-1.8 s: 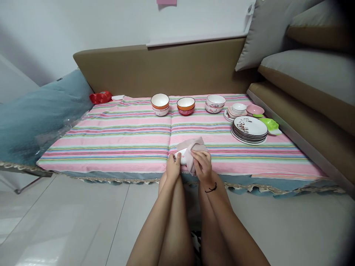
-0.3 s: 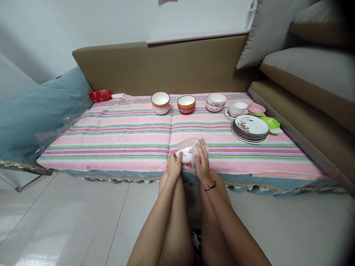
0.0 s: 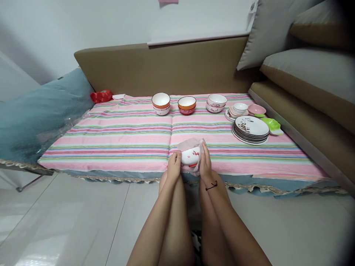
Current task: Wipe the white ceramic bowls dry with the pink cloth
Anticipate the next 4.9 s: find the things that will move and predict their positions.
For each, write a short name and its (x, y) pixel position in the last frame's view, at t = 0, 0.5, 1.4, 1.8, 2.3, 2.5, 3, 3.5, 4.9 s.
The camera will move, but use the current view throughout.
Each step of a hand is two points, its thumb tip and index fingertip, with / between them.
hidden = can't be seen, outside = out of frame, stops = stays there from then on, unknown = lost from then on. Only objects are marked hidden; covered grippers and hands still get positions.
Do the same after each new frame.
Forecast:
white ceramic bowl with red floral pattern: (190, 157) (191, 157) (191, 156) (190, 157) (185, 161) (183, 160) (180, 159) (175, 159) (172, 158)
pale pink cloth: (195, 146) (193, 146) (194, 145) (198, 146) (192, 149) (196, 148) (194, 150) (190, 150) (189, 153)
left hand: (179, 153)/(183, 155) (184, 155)/(181, 162) (184, 155)/(184, 163) (184, 160)/(187, 160) (185, 170)/(187, 167) (185, 173)/(187, 171) (182, 168)/(182, 167) (178, 168)/(178, 169) (179, 169)/(182, 170)
right hand: (203, 153)/(202, 143) (197, 156)/(196, 145) (198, 154)/(197, 144) (199, 153)/(195, 144) (186, 160)/(182, 149) (187, 148)/(182, 145) (179, 142)/(179, 150) (174, 145)/(171, 148) (170, 154)/(170, 147)

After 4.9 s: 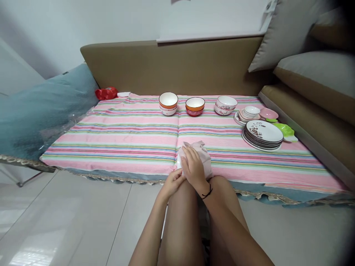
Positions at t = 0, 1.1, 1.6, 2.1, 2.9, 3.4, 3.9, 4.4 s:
white ceramic bowl with red floral pattern: (181, 161) (185, 162) hidden hidden hidden (182, 162) (183, 173) (206, 170)
pale pink cloth: (200, 157) (195, 158) (186, 166) (183, 166) (192, 159) (192, 166) (194, 179) (225, 206)
left hand: (189, 174)/(192, 174) (186, 172)/(190, 170) (185, 173)/(186, 169) (185, 174)/(188, 170) (180, 172)/(183, 169) (185, 172)/(187, 171) (187, 182)/(186, 184) (188, 176)/(192, 163)
right hand: (179, 156)/(179, 149) (190, 148)/(184, 148) (187, 153)/(183, 153) (182, 148)/(180, 151) (177, 155)/(176, 147) (182, 142)/(181, 148) (186, 154)/(179, 152) (239, 176)/(235, 151)

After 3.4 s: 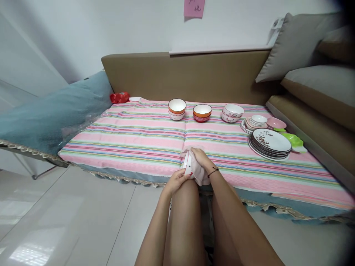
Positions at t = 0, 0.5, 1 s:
white ceramic bowl with red floral pattern: (189, 165) (191, 174) (213, 171)
pale pink cloth: (199, 170) (201, 181) (231, 207)
left hand: (192, 174)/(194, 173) (194, 182)/(193, 185) (198, 175)/(201, 164)
right hand: (189, 145)/(188, 151) (194, 157)/(187, 155) (245, 179)/(242, 155)

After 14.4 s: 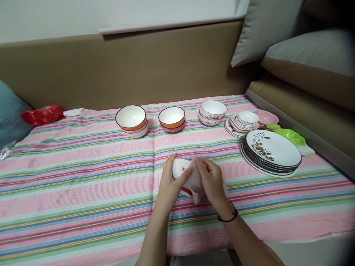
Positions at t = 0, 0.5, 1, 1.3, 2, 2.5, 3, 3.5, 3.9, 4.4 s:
white ceramic bowl with red floral pattern: (185, 176) (180, 177) (190, 165) (188, 164) (185, 166) (182, 176) (178, 177) (186, 173) (183, 171) (175, 170)
pale pink cloth: (197, 183) (188, 181) (202, 173) (200, 172) (201, 178) (203, 181) (199, 169) (199, 164) (192, 172) (184, 170)
left hand: (188, 166)/(178, 153) (170, 157)/(173, 156) (186, 156)/(181, 149) (187, 157)/(179, 151) (187, 160)/(179, 151) (180, 184)/(177, 161) (182, 172)/(175, 176) (173, 157)/(171, 173) (177, 159)/(174, 174) (166, 153)/(171, 168)
right hand: (197, 157)/(202, 173) (182, 173)/(186, 159) (210, 152)/(203, 148) (197, 154)/(193, 148) (195, 154)/(187, 147) (196, 153)/(198, 168) (183, 166)/(186, 178) (214, 160)/(195, 154) (195, 159)/(189, 147) (184, 163)/(182, 150)

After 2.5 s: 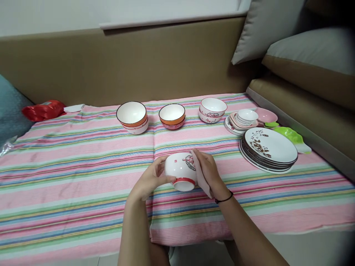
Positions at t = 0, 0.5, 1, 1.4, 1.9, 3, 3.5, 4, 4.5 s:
white ceramic bowl with red floral pattern: (181, 171) (178, 172) (185, 167) (182, 166) (174, 165) hidden (171, 160) (171, 160) (175, 160)
pale pink cloth: (202, 176) (198, 164) (198, 159) (191, 167) (183, 165) (186, 168) (186, 162) (182, 163) (186, 161)
left hand: (179, 178)/(176, 157) (181, 167)/(175, 171) (173, 152)/(171, 168) (177, 154)/(174, 168) (166, 148)/(170, 163) (154, 151)/(169, 153) (161, 151)/(165, 152) (166, 151)/(169, 154) (169, 148)/(168, 160)
right hand: (195, 149)/(197, 163) (182, 160)/(185, 173) (212, 155)/(194, 150) (194, 154)/(188, 143) (183, 158)/(182, 146) (175, 171)/(167, 161) (185, 155)/(183, 145) (180, 161)/(180, 151) (185, 165)/(188, 149)

